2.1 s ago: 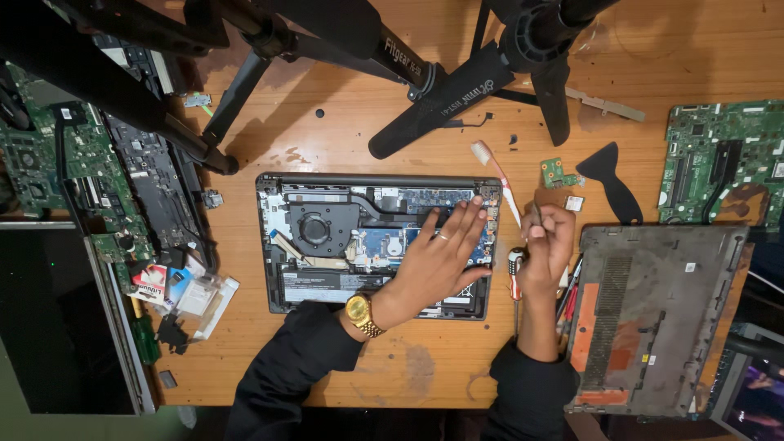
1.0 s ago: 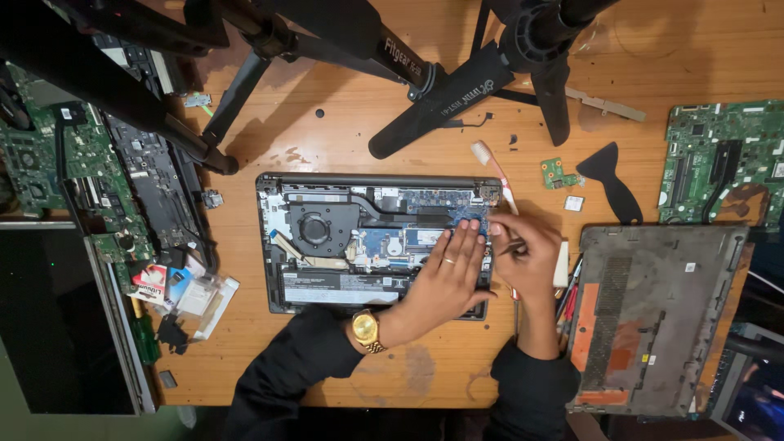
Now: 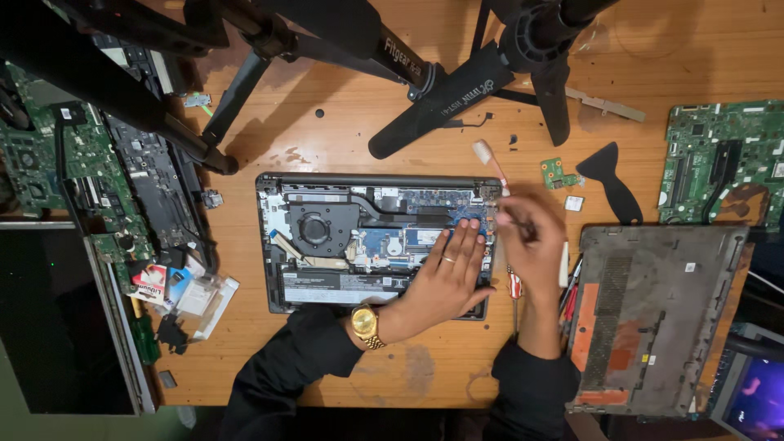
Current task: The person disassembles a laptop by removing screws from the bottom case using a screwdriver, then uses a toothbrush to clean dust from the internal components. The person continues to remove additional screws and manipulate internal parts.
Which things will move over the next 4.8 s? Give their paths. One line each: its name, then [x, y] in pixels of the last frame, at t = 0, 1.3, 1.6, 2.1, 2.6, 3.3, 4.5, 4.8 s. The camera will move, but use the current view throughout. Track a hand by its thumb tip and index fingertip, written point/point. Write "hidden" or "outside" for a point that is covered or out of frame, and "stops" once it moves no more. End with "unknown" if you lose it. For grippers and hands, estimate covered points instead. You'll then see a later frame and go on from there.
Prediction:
silver metal tweezers: [519, 225] [532, 251] [538, 255] [547, 231] [546, 204] [540, 191] [547, 194] [546, 195]
left hand: [493, 291]/[475, 238] [483, 279]/[480, 243] [481, 280]/[480, 245] [482, 280]/[481, 246] [483, 280]/[483, 243] [482, 280]/[482, 243] [459, 223]/[471, 208] [462, 211]/[473, 196]
right hand: [502, 217]/[502, 198] [528, 251]/[506, 226] [524, 250]/[519, 230] [547, 252]/[536, 237] [525, 202]/[529, 199] [518, 190]/[520, 193] [528, 192]/[530, 187] [527, 191]/[530, 187]

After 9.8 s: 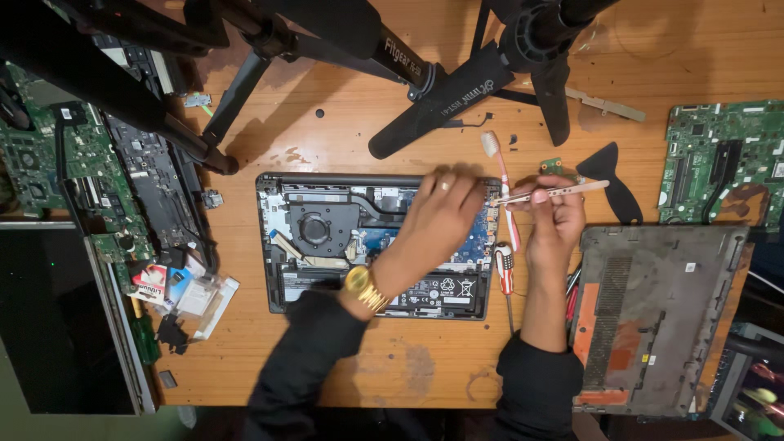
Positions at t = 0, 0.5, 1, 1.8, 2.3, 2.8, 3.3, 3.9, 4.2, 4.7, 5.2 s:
silver metal tweezers: [555, 192] [552, 201] [544, 237] [538, 239] [518, 251] stops
stars-and-stripes screwdriver: [506, 283] [506, 283] [506, 283] [506, 283] [506, 283] [506, 283] [506, 283] [504, 282] [584, 311] [541, 337] [538, 318]
left hand: [468, 207]/[481, 189] [379, 300]/[367, 261] [371, 302]/[364, 266] [370, 300]/[362, 266] [369, 298]/[363, 267] [338, 278]/[339, 272] [312, 270]/[310, 259] [425, 259]/[431, 247] [459, 260]/[472, 252] [488, 281]/[490, 276] [484, 277]/[489, 271]
right hand: [537, 188]/[540, 177] [518, 210]/[535, 178] [531, 249]/[546, 238] [546, 246]/[553, 244] [439, 278]/[447, 259] [450, 302]/[448, 279] [485, 279]/[518, 264] [496, 285]/[518, 277] [571, 309]/[590, 307] [529, 340]/[553, 323] [525, 314]/[540, 290]

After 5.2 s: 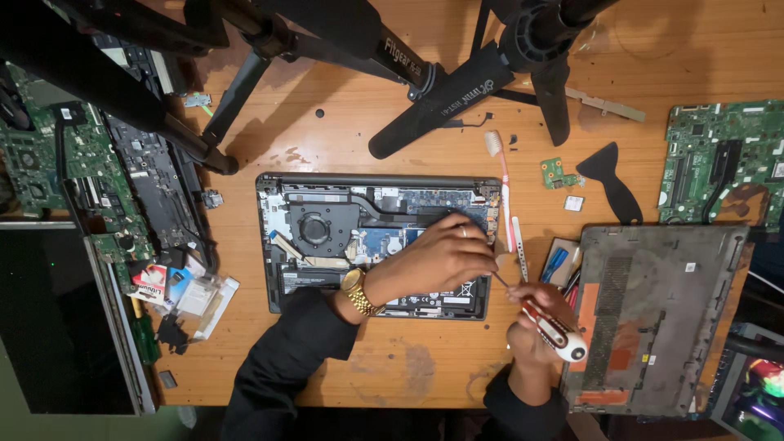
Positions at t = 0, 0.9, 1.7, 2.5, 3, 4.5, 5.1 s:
stars-and-stripes screwdriver: [539, 318] [532, 321] [541, 314] [526, 321] [532, 322] [526, 328] [533, 320]
right hand: [527, 314]/[541, 291] [495, 288]/[499, 277] [505, 283]/[511, 271] [502, 287]/[505, 279] [506, 290]/[506, 281] [492, 297]/[507, 292] [512, 291]/[514, 286]

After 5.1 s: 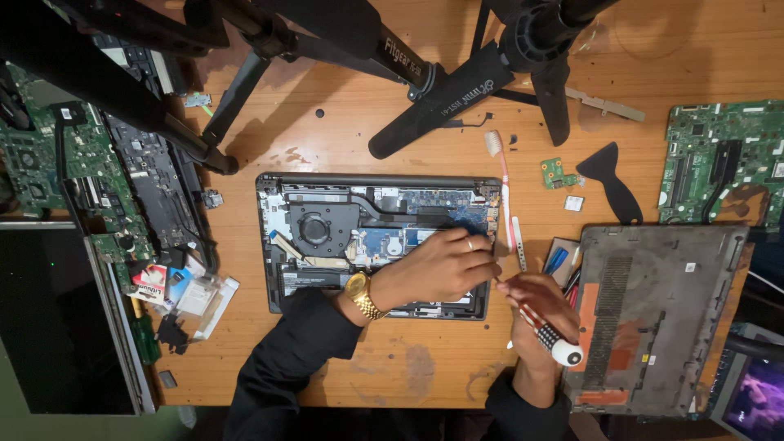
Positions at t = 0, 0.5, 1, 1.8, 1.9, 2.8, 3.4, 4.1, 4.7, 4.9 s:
stars-and-stripes screwdriver: [534, 321] [552, 331] [662, 381] [581, 301] [575, 301] [551, 308] [563, 322] [664, 371] [576, 290] [559, 274]
left hand: [481, 278]/[490, 270] [474, 271]/[491, 263] [511, 289]/[522, 284] [489, 245]/[505, 242] [487, 256]/[505, 253] [492, 267]/[499, 264] [499, 273]/[502, 265] [513, 305]/[529, 289] [483, 271]/[465, 264] [476, 221]/[477, 213]
right hand: [512, 291]/[515, 286] [520, 295]/[520, 288] [606, 336]/[627, 331] [541, 278]/[543, 273] [538, 276]/[540, 271] [520, 274]/[530, 266] [524, 283]/[528, 279] [616, 324]/[626, 322] [537, 258]/[539, 255] [531, 247]/[529, 245]

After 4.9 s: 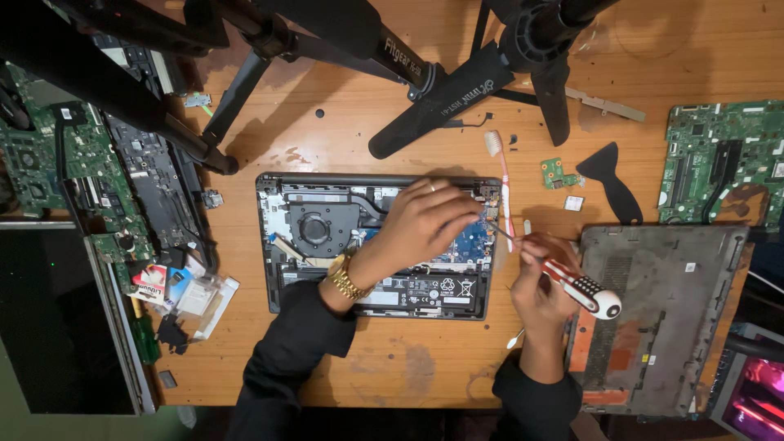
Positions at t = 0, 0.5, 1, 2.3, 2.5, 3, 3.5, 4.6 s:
stars-and-stripes screwdriver: [559, 273] [549, 267] [535, 266] [539, 271] [536, 277] [546, 275] [539, 269] [605, 361]
left hand: [476, 220]/[476, 212] [492, 242]/[506, 228] [499, 235]/[508, 226] [494, 238]/[498, 225] [496, 239]/[499, 224] [487, 238]/[496, 226] [491, 234]/[487, 228] [491, 238]/[507, 227]
right hand: [530, 246]/[529, 244] [520, 244]/[521, 237] [514, 245]/[510, 232] [507, 243]/[513, 238] [502, 245]/[510, 243] [511, 246]/[516, 238] [503, 244]/[513, 237] [552, 292]/[560, 283]

